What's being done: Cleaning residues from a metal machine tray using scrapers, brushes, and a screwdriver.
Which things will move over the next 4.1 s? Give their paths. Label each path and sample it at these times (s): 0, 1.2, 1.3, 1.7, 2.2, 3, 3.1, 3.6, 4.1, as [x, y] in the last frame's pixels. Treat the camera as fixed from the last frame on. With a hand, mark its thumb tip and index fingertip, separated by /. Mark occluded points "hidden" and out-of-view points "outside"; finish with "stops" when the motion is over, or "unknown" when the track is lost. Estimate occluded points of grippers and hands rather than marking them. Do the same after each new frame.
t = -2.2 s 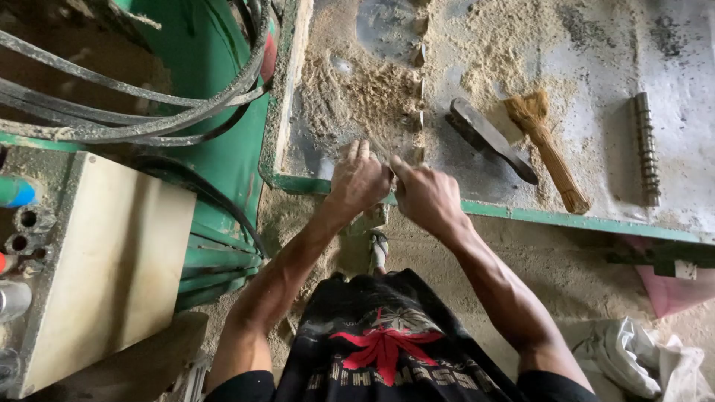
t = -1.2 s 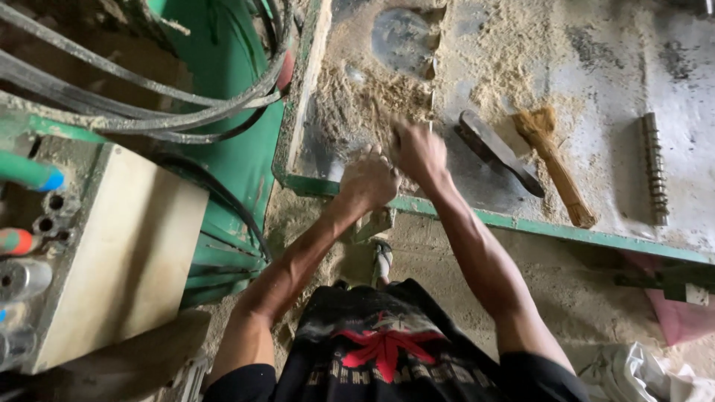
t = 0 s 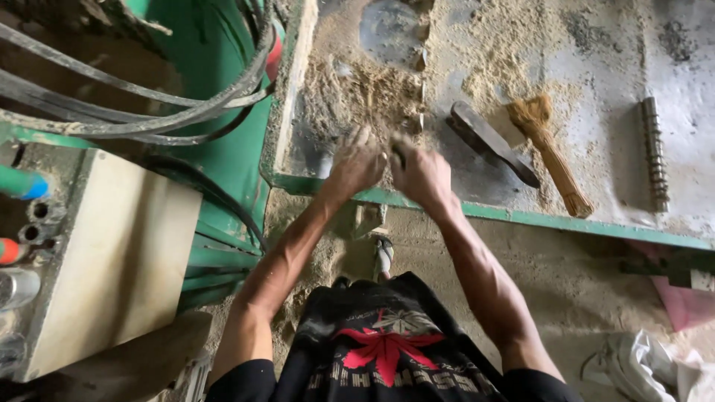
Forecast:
screwdriver with black and yellow handle: [394, 146] [387, 111] [388, 109] [397, 160] [392, 110] [384, 116] [380, 104] [392, 162] [384, 118]
left hand: [387, 156]/[375, 149] [386, 154]/[371, 138] [376, 158]/[364, 168] [380, 157]/[368, 151] [373, 162]/[364, 172] [372, 167]/[366, 181] [375, 168]/[359, 175] [377, 157]/[366, 142] [371, 158]/[359, 155]
right hand: [398, 153]/[395, 145] [390, 115]/[386, 107] [389, 113]/[385, 103] [404, 169]/[397, 155] [392, 114]/[388, 105] [377, 121]/[373, 108] [378, 116]/[374, 107] [401, 164]/[392, 162] [386, 116]/[382, 121]

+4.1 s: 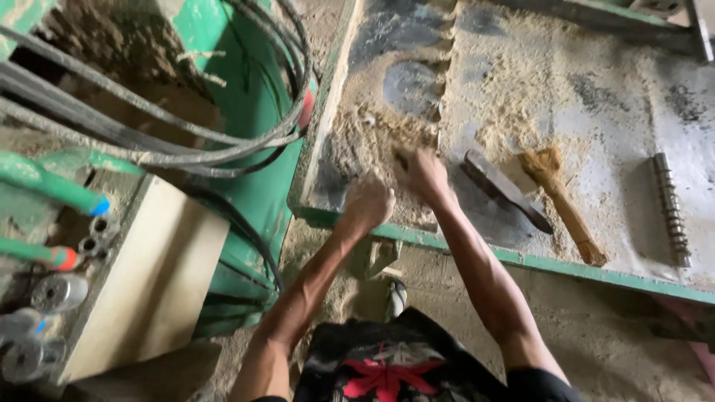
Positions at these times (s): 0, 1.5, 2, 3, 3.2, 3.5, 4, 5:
screwdriver with black and yellow handle: [400, 157] [379, 126] [405, 139] [402, 148] [405, 149] [397, 142] [430, 157] [427, 164]
left hand: [386, 191]/[376, 189] [376, 174]/[365, 169] [385, 160]/[382, 168] [395, 151]/[379, 131] [397, 151]/[377, 136] [376, 154]/[363, 146] [407, 159]/[402, 143] [419, 155]/[399, 142]
right hand: [402, 156]/[399, 161] [382, 130]/[379, 137] [409, 147]/[402, 137] [410, 156]/[397, 140] [413, 157]/[399, 137] [405, 157]/[406, 153] [436, 162]/[423, 148] [436, 166]/[426, 171]

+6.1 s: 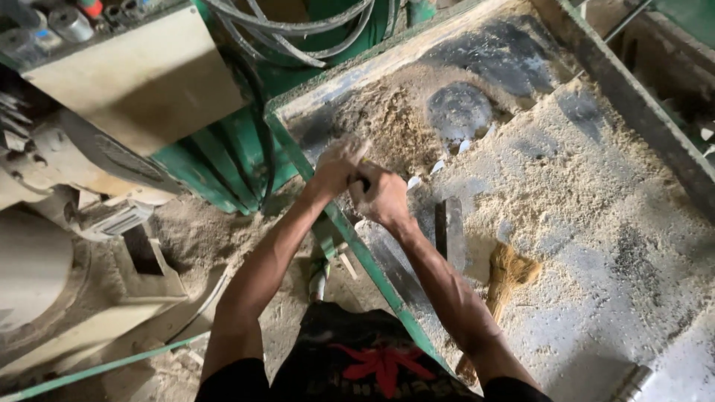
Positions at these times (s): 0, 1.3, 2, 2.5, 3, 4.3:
screwdriver with black and yellow handle: [360, 176] [360, 193] [358, 165] [362, 167] [446, 228] [327, 214]
dark flat-handled wire brush: [452, 238] [452, 238] [452, 238] [452, 238] [452, 238] [360, 181]
left hand: [359, 158]/[368, 140] [367, 180]/[369, 160] [357, 167]/[349, 162] [358, 176]/[348, 161] [377, 161]/[370, 132] [339, 193]/[330, 176]
right hand: [365, 182]/[354, 180] [367, 195]/[357, 194] [354, 162]/[349, 156] [359, 168]/[353, 173] [456, 245]/[438, 245] [348, 188]/[348, 168]

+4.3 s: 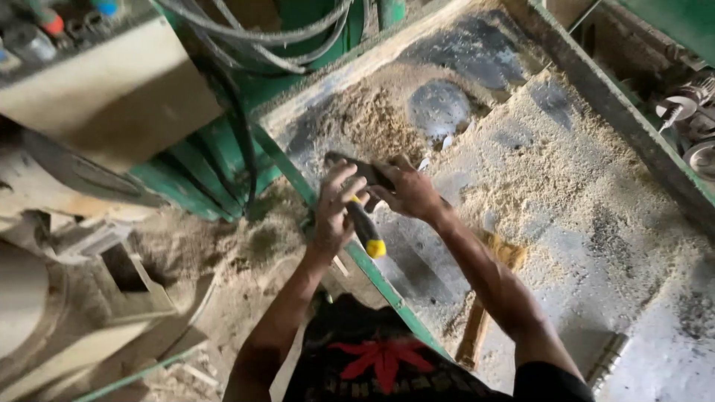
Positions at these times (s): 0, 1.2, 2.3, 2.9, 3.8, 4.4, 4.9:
screwdriver with black and yellow handle: [360, 217] [375, 215] [369, 213] [364, 217] [353, 218] stops
dark flat-handled wire brush: [382, 179] [374, 156] [431, 93] [452, 112] [396, 164] [410, 164] [466, 193]
left hand: [368, 194]/[362, 179] [378, 207]/[382, 180] [377, 201]/[373, 180] stops
right hand: [374, 188]/[371, 167] [383, 162]/[367, 143] [426, 97]/[427, 86] [444, 106]/[440, 113] [388, 171]/[374, 165] [407, 164]/[391, 158] [476, 203]/[474, 194]

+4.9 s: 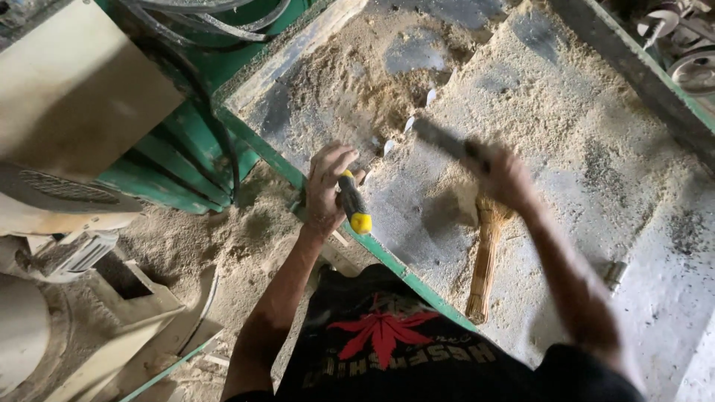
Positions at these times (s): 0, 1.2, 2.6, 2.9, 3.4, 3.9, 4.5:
screwdriver with black and yellow handle: [349, 192] [373, 191] [405, 193] [465, 232] [446, 189] [464, 209] [449, 189]
dark flat-handled wire brush: [460, 150] [458, 209] [559, 235] [564, 234] [571, 227] stops
left hand: [366, 174]/[354, 153] [380, 182]/[383, 159] [403, 186]/[407, 185] [459, 221]/[474, 207] [405, 163]/[399, 132] [403, 160]/[391, 134] [402, 154]/[393, 134]
right hand: [472, 158]/[468, 149] [459, 219]/[461, 207] [551, 236]/[557, 226] [554, 226]/[580, 213] [455, 201]/[455, 183] [469, 220]/[466, 201] [458, 200]/[454, 183]

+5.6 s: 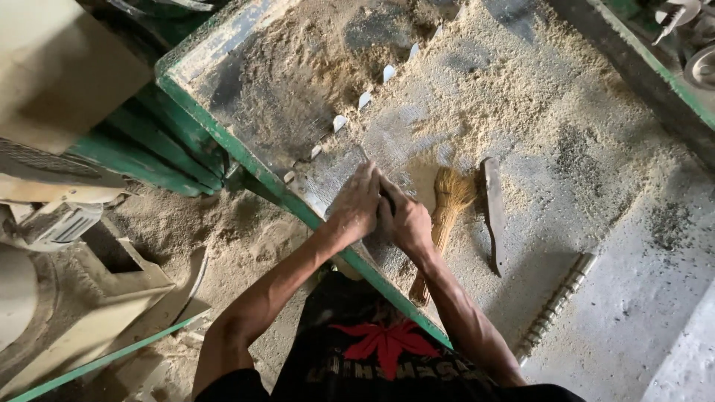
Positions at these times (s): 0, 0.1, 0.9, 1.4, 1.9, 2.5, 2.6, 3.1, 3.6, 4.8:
screwdriver with black and yellow handle: [378, 182] [376, 180] [391, 191] [384, 186] [383, 168] [377, 168] [376, 167] [384, 185] [390, 185] [385, 147]
left hand: [369, 189]/[374, 165] [368, 190]/[373, 165] [383, 205]/[385, 179] [381, 186]/[384, 162] [377, 167]/[378, 134] [370, 164]/[365, 136] [367, 165]/[365, 137] [384, 180]/[378, 154] [384, 191]/[382, 161] [380, 152]/[378, 123]
right hand: [383, 196]/[381, 175] [381, 192]/[379, 171] [396, 206]/[393, 189] [386, 197]/[386, 176] [383, 173]/[382, 155] [376, 177]/[375, 154] [376, 172]/[374, 151] [385, 191]/[380, 171] [398, 196]/[390, 175] [387, 156]/[383, 133]

